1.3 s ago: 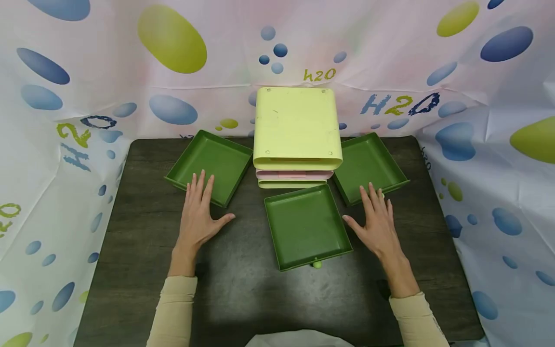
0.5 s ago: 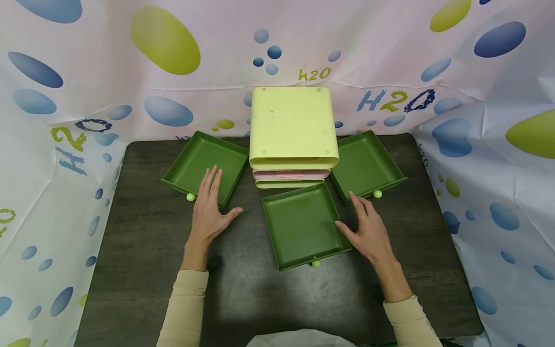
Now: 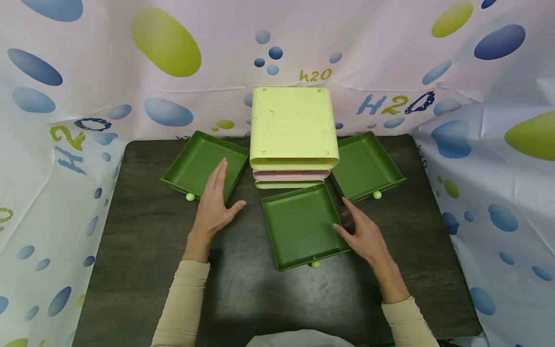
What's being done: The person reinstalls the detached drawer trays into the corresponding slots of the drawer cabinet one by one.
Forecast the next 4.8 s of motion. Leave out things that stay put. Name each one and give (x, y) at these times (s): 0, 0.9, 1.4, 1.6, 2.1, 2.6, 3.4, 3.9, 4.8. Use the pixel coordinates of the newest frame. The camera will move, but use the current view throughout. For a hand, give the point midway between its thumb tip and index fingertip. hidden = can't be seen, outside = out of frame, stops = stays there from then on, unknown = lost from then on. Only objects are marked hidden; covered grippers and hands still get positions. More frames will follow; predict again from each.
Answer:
left hand: (235, 182) (245, 167) (250, 164) (255, 160) (254, 148) (255, 145) stops
right hand: (339, 213) (335, 217) (335, 215) (334, 215) (335, 214) (337, 218) (340, 225) (342, 225) (344, 220)

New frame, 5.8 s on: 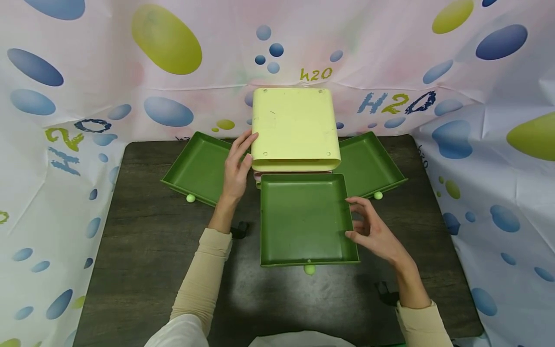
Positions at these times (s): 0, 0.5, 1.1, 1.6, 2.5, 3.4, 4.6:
green drawer tray with round knob: (307, 219) (305, 216) (302, 212) (300, 207) (298, 202) (300, 199) (297, 195)
right hand: (347, 216) (346, 214) (344, 211) (343, 206) (340, 199) (340, 197) (339, 205)

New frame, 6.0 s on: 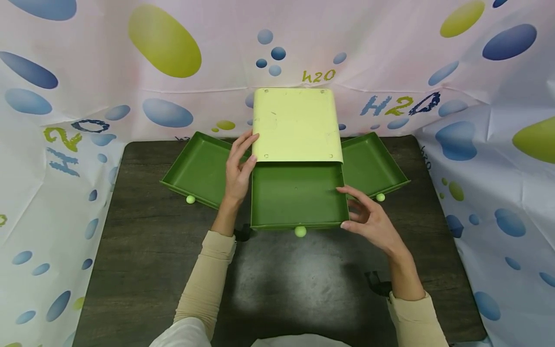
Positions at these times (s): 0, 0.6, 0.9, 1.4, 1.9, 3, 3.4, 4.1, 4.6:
green drawer tray with round knob: (298, 190) (299, 187) (297, 184) (297, 183) (297, 179) (296, 176) stops
right hand: (340, 206) (340, 203) (338, 199) (339, 197) (339, 193) (335, 185) stops

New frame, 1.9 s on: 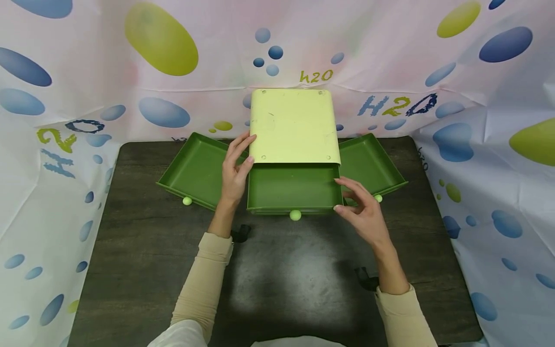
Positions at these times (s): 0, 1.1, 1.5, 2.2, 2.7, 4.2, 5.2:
right hand: (337, 194) (333, 186) (334, 186) (336, 184) (337, 184) (335, 175) (335, 162)

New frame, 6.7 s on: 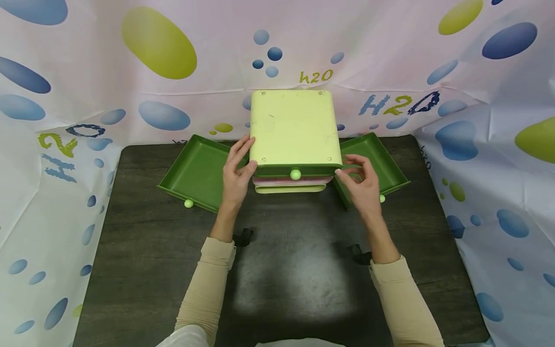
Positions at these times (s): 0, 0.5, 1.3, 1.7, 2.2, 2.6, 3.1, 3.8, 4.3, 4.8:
right hand: (342, 163) (358, 161) (360, 163) (368, 162) (378, 161) (378, 159) (381, 160) (384, 157) stops

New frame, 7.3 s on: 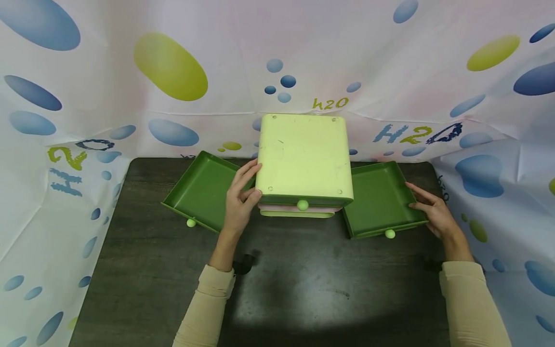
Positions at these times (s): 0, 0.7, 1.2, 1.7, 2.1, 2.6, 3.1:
green drawer tray with round knob: (381, 200) (382, 198) (384, 201) (387, 210) (386, 213) (388, 219) (388, 223)
right hand: (408, 192) (413, 196) (418, 202) (422, 215) (422, 219) (426, 225) (427, 230)

